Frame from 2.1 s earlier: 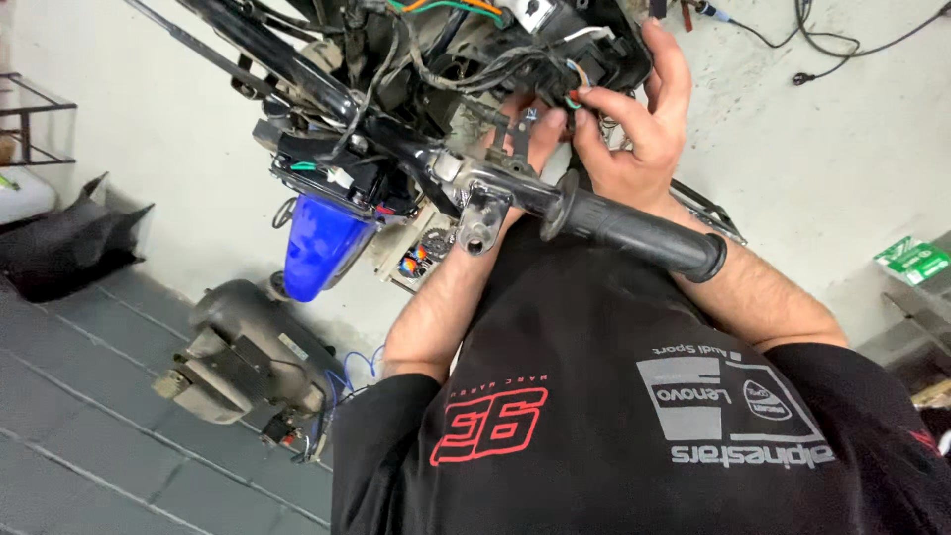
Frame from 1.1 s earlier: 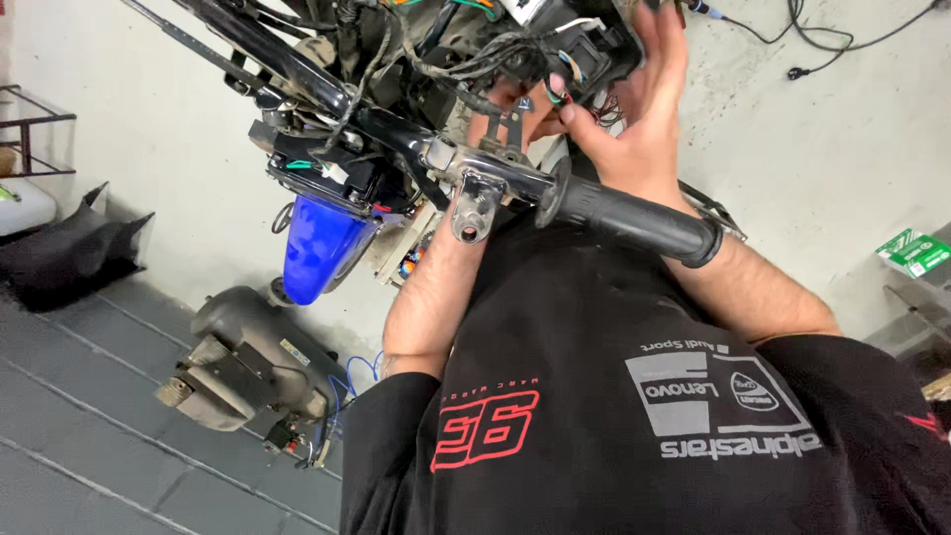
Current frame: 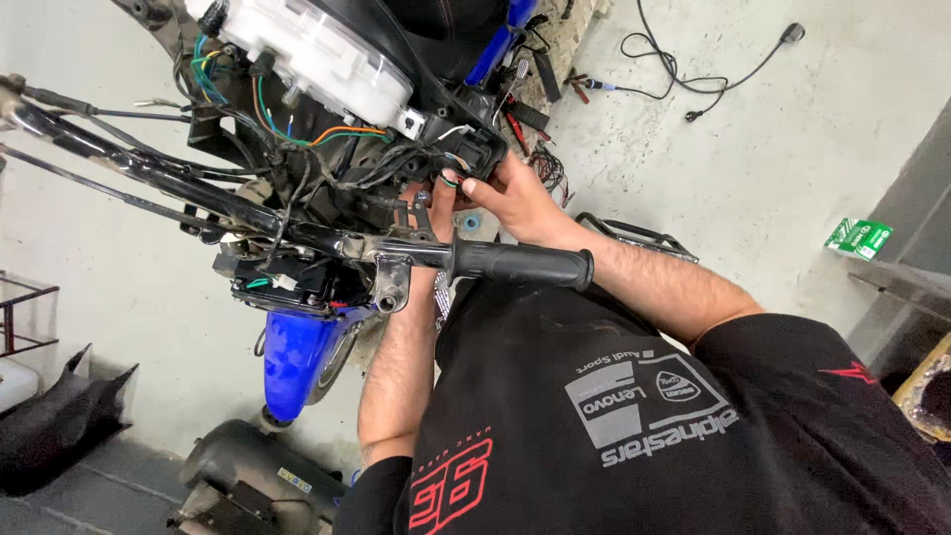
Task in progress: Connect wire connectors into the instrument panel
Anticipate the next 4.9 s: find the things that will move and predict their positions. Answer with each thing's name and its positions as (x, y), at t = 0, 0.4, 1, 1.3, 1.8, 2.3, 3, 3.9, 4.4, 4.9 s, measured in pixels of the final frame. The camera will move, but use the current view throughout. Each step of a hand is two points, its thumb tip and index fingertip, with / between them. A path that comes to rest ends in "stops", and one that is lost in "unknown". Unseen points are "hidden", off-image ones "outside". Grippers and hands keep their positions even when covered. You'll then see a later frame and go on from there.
white instrument panel in black cowl: (319, 52) (348, 82) (309, 96) stops
switch connector with green and red wires: (450, 178) (444, 181) (424, 197) (402, 206) (408, 211) (405, 211) (445, 184) (446, 183) (451, 175) (431, 184)
left hand: (464, 158)/(470, 149) (449, 169)/(458, 160) (452, 198)/(448, 189) (449, 196)/(453, 186) (454, 192)/(459, 185) (454, 203)/(455, 184) (457, 180)/(458, 191) (456, 177)/(459, 185) (461, 170)/(447, 181) (453, 171)/(444, 174)
right hand: (461, 182)/(459, 152) (455, 198)/(465, 148) (450, 193)/(445, 181) (451, 192)/(444, 179) (452, 197)/(450, 193) (443, 200)/(455, 197) (448, 189)/(458, 190) (461, 188)/(462, 184) (462, 183)/(462, 173) (457, 193)/(435, 165)

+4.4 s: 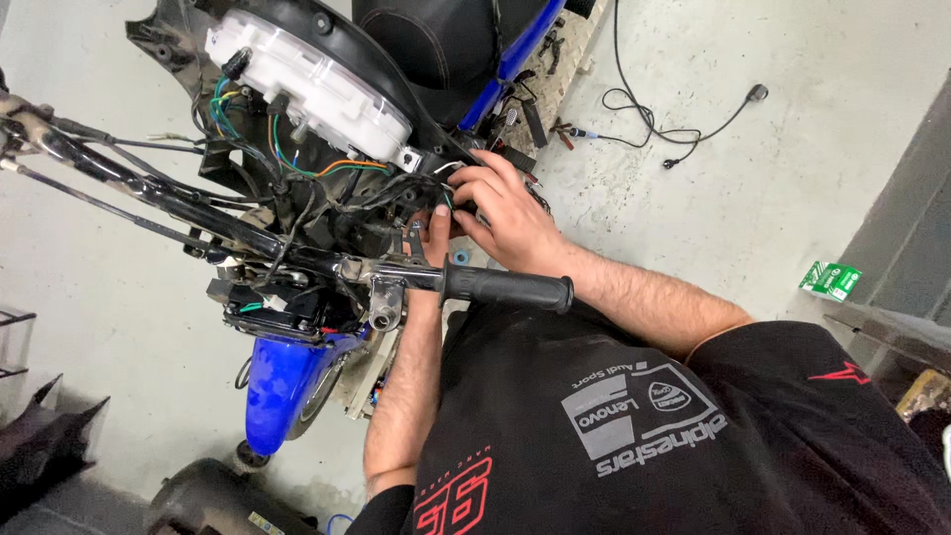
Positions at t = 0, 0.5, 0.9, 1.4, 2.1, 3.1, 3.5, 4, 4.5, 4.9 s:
switch connector with green and red wires: (447, 199) (438, 205) (445, 198) (443, 208) (434, 219) (422, 215) stops
left hand: (454, 201)/(439, 214) (446, 203)/(437, 207) (472, 216)/(452, 189) (465, 232)/(449, 212) (448, 244)/(443, 230) (335, 298)/(314, 296) (101, 325)/(111, 320) (229, 208)/(243, 200) unknown
right hand: (456, 211)/(456, 201) (450, 222)/(430, 194) (445, 225)/(429, 189) (449, 228)/(438, 192) (450, 240)/(439, 201) (453, 234)/(450, 211) (464, 224)/(459, 211) (474, 215)/(467, 207) (467, 186)/(462, 187) (381, 133)/(382, 131)

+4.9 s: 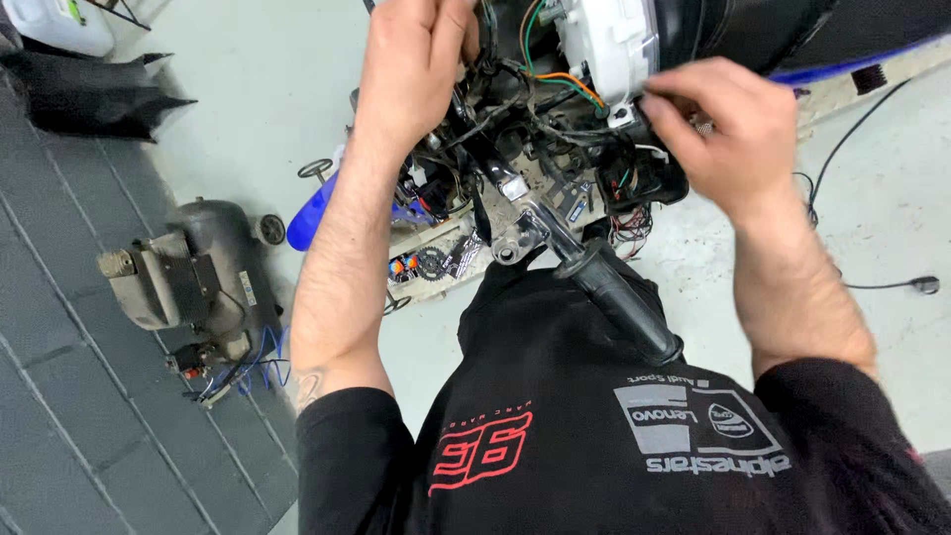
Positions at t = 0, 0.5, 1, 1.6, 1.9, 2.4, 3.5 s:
white instrument panel in black cowl: (617, 40) (592, 25) (581, 39) (594, 44) (593, 27) (580, 37) (580, 63)
left hand: outside/(463, 41) (443, 8)/(451, 54) (442, 8)/(460, 38) (445, 18)/(464, 55) (478, 5)/(471, 20) outside/(487, 47) outside
right hand: (661, 83)/(664, 82) (519, 103)/(540, 47) (557, 86)/(567, 50) (634, 63)/(659, 31) (636, 76)/(632, 44) (571, 41)/(581, 1) outside

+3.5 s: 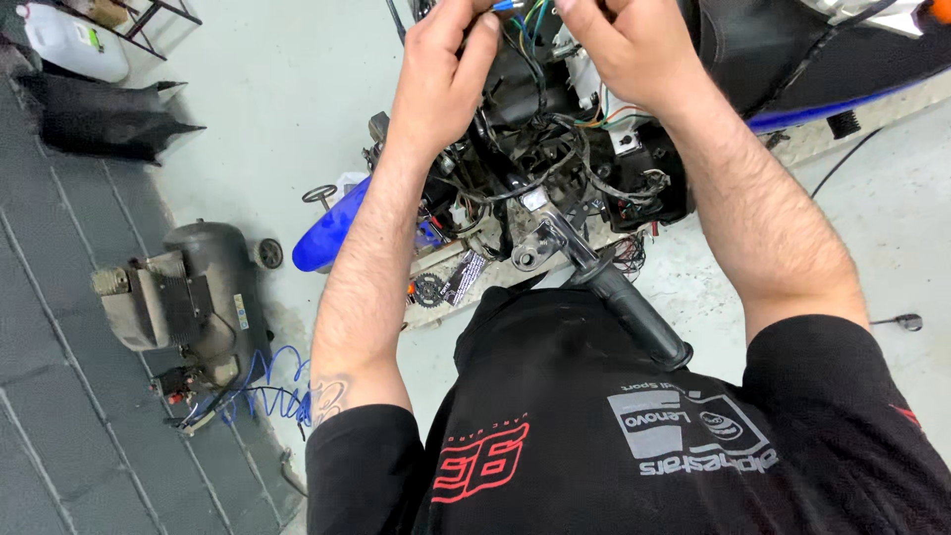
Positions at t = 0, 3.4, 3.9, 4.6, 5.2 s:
green wire with blue bullet connector: (505, 6) (518, 41) (512, 30) (527, 37) (518, 51)
left hand: (489, 19)/(502, 14) (512, 36)/(468, 70) (478, 3)/(499, 48) (458, 5)/(510, 37) (501, 32)/(496, 48)

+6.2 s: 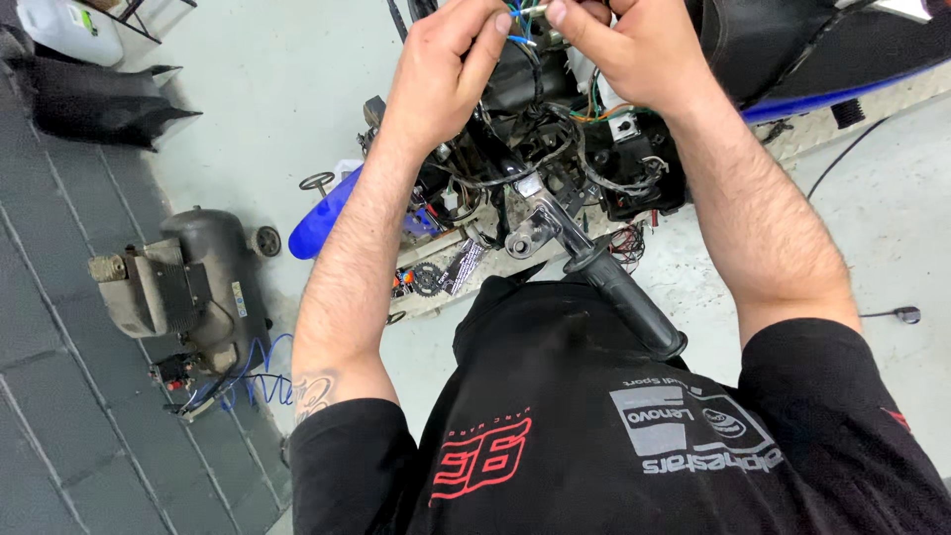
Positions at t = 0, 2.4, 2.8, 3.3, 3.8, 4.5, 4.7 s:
green wire with blue bullet connector: (517, 39) (526, 27) (524, 29) (523, 20) (524, 27) stops
wires with clear-sleeved sockets: (541, 10) hidden (548, 23) (550, 20) (554, 27) (542, 32) (541, 31)
left hand: (502, 20)/(506, 29) (510, 14)/(498, 33) (507, 24)/(490, 45) (505, 21)/(467, 46) (508, 27)/(479, 52) (515, 38)/(502, 51) (514, 37)/(504, 48)

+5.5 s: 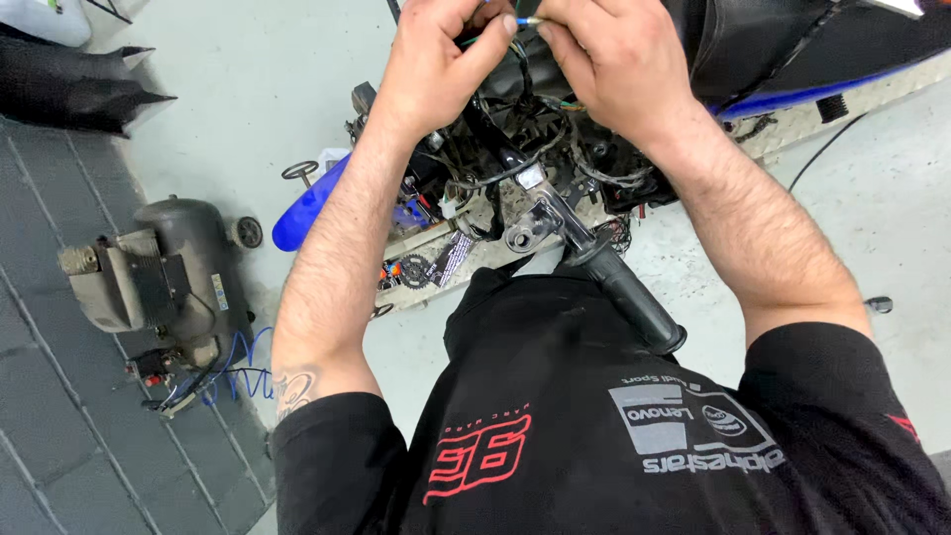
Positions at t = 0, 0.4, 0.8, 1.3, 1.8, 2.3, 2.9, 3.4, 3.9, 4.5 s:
black taped wiring harness: hidden hidden hidden hidden hidden (576, 204) (549, 243) (544, 247) (544, 243) (542, 234)
left hand: (506, 18)/(478, 39) (505, 19)/(484, 38) (509, 12)/(472, 39) (419, 127)/(389, 91) (522, 234)/(504, 212) (518, 237)/(547, 225) (508, 250)/(513, 234) (507, 231)/(516, 238) (510, 236)/(514, 251) (496, 259)/(508, 260)

